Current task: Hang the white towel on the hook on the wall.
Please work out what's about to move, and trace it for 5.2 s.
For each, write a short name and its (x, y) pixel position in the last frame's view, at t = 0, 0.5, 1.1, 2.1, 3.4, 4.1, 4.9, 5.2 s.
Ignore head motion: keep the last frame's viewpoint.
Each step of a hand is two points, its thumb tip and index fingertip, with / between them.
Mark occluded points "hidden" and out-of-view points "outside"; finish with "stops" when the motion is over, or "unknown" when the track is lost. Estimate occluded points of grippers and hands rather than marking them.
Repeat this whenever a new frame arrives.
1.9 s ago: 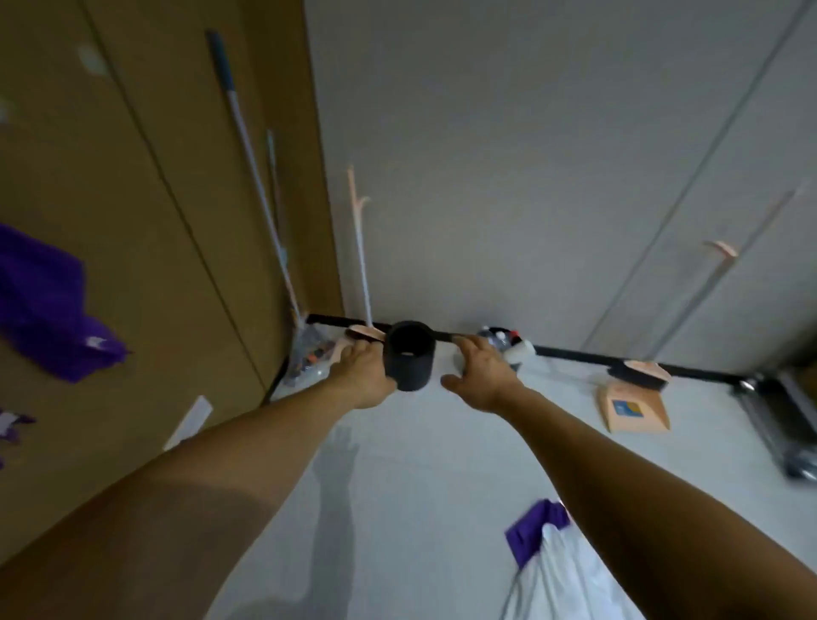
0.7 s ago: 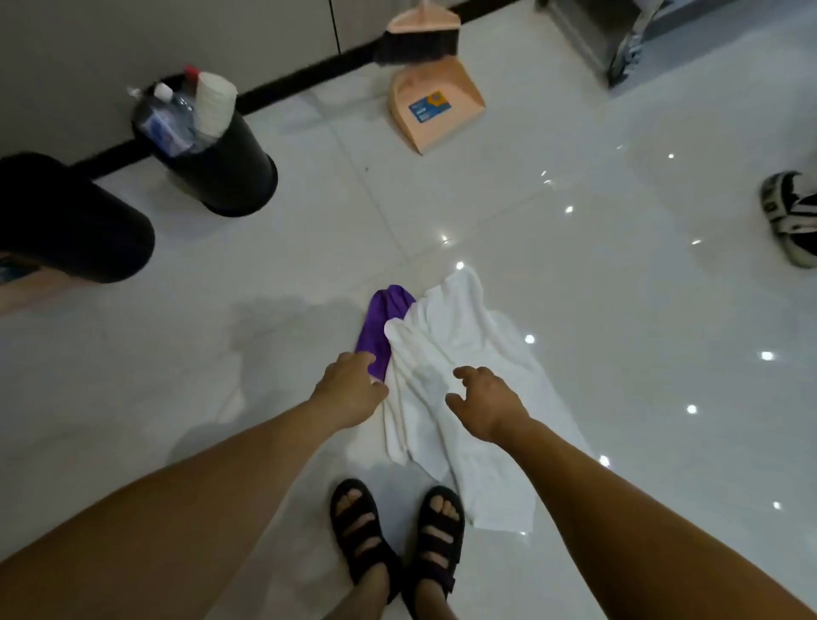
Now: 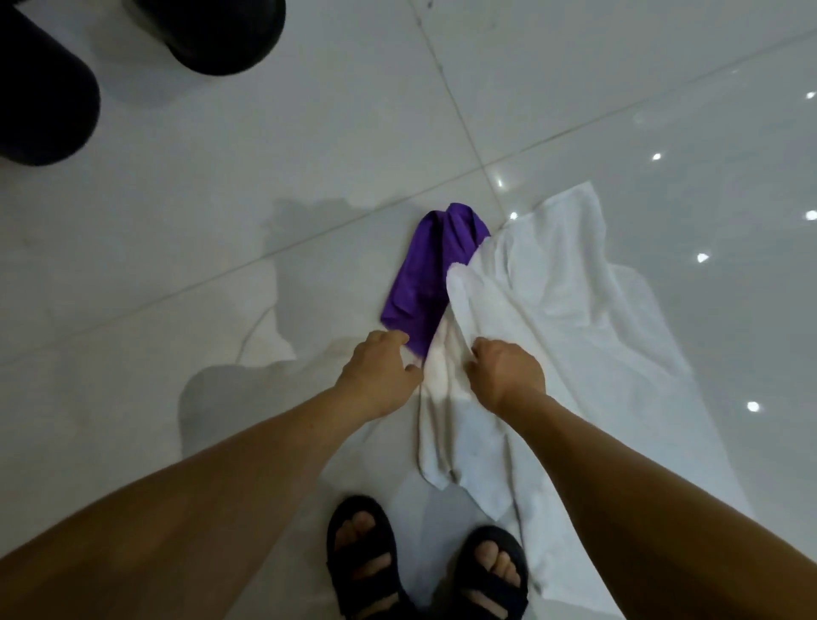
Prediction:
left hand: (416, 365)/(401, 332) outside/(625, 184) unknown
right hand: (476, 356)/(481, 355) outside/(756, 416) unknown

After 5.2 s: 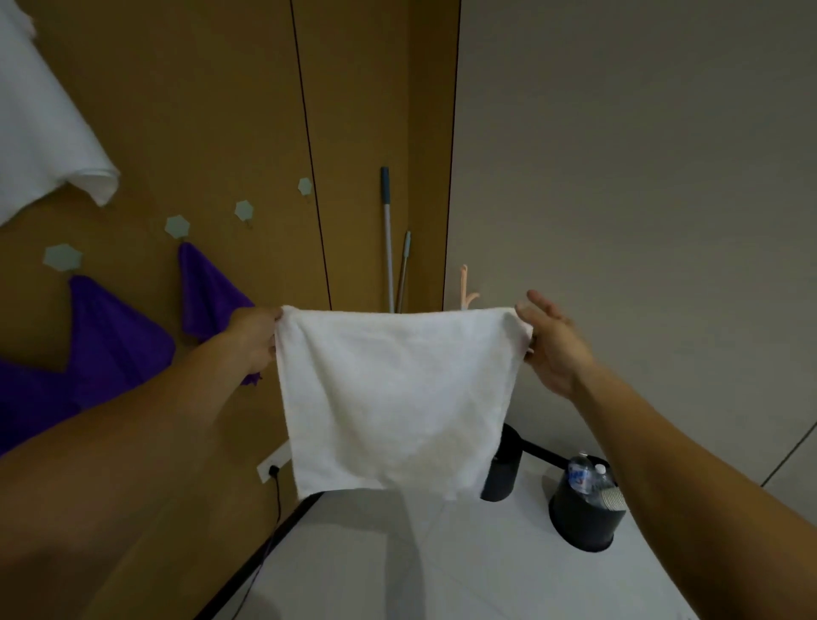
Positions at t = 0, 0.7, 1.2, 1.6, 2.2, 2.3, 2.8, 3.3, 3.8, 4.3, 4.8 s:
white towel: (396, 399) (384, 426) (411, 419) (430, 425) (411, 407) (404, 397) (335, 308) (286, 258) (201, 148) (107, 56) (109, 58)
left hand: (283, 313)/(286, 317) (270, 324)/(268, 325) (285, 342)/(293, 339) (323, 365)/(324, 357) (337, 350)/(327, 357) (326, 338)/(314, 347) (262, 236)/(264, 221) (263, 167)/(256, 178) (149, 13)/(153, 35) outside outside
right hand: (511, 313)/(519, 298) (485, 350)/(492, 337) (495, 341)/(502, 334) (515, 320)/(526, 333) (483, 329)/(499, 325) (469, 316)/(485, 314) (374, 220)/(373, 224) (283, 162)/(299, 171) (195, 27)/(202, 39) outside outside

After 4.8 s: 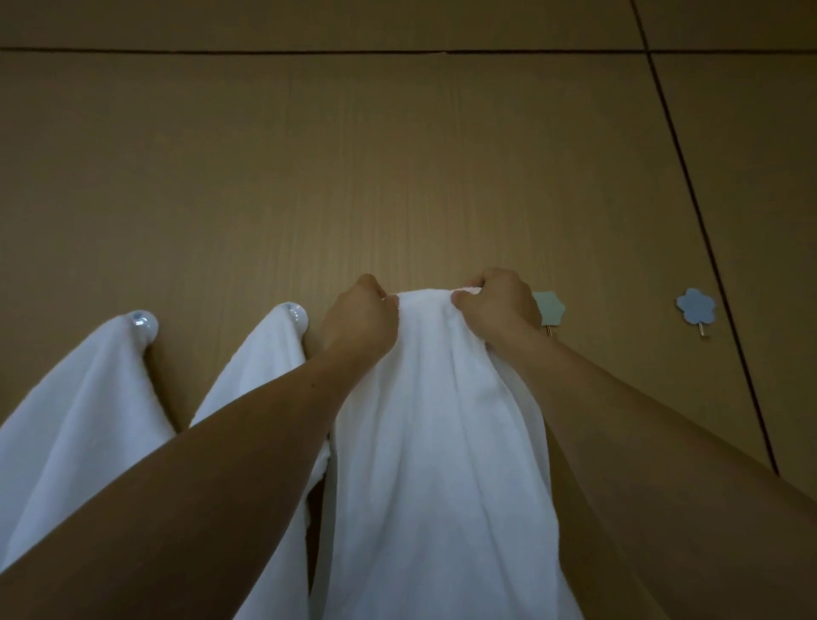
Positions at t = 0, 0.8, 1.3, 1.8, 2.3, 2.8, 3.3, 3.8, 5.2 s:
white towel: (440, 454) (441, 495) (447, 504) (445, 497) (454, 478) stops
left hand: (388, 291)/(380, 300) (440, 352)/(423, 361) (421, 422)/(417, 400) (449, 504)/(368, 432) outside/(422, 530) unknown
right hand: (459, 291)/(465, 292) (439, 354)/(443, 348) (455, 417)/(445, 392) (452, 509)/(500, 449) outside/(608, 573) unknown

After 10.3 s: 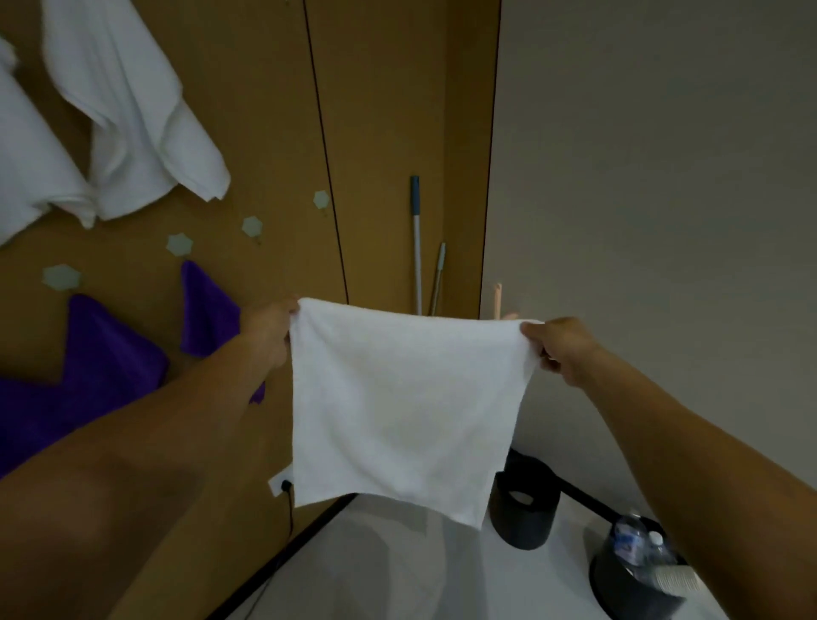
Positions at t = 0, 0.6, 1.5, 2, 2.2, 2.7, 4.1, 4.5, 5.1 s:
white towel: (406, 409) (391, 406) (412, 355) (370, 320) (360, 289) (302, 225) (220, 116) (231, 116) (231, 119)
left hand: (298, 306)/(299, 298) (265, 322)/(263, 327) (310, 276)/(303, 289) (274, 207)/(281, 197) (309, 177)/(302, 195) (270, 127)/(273, 146) outside/(161, 8) (178, 8)/outside (195, 33)/(196, 36)
right hand: (523, 327)/(528, 336) (463, 327)/(478, 323) (496, 263)/(507, 265) (422, 199)/(424, 213) (372, 205)/(381, 197) (315, 133)/(321, 134) (205, 3)/(215, 11) (208, 9)/(206, 11) (206, 20)/(206, 20)

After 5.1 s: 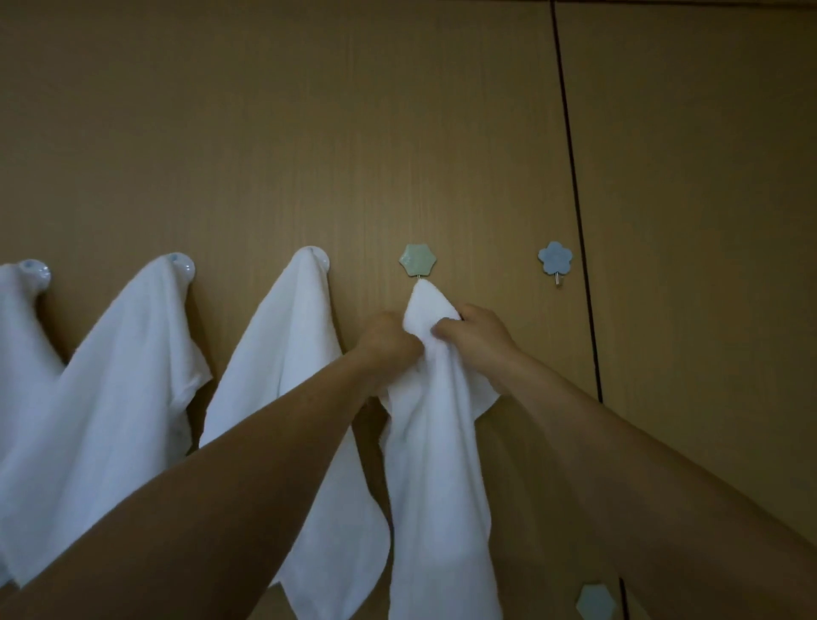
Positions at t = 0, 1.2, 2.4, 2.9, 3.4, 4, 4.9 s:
left hand: (415, 338)/(417, 340) (410, 398)/(381, 363) unknown
right hand: (432, 322)/(435, 321) (454, 410)/(472, 402) unknown

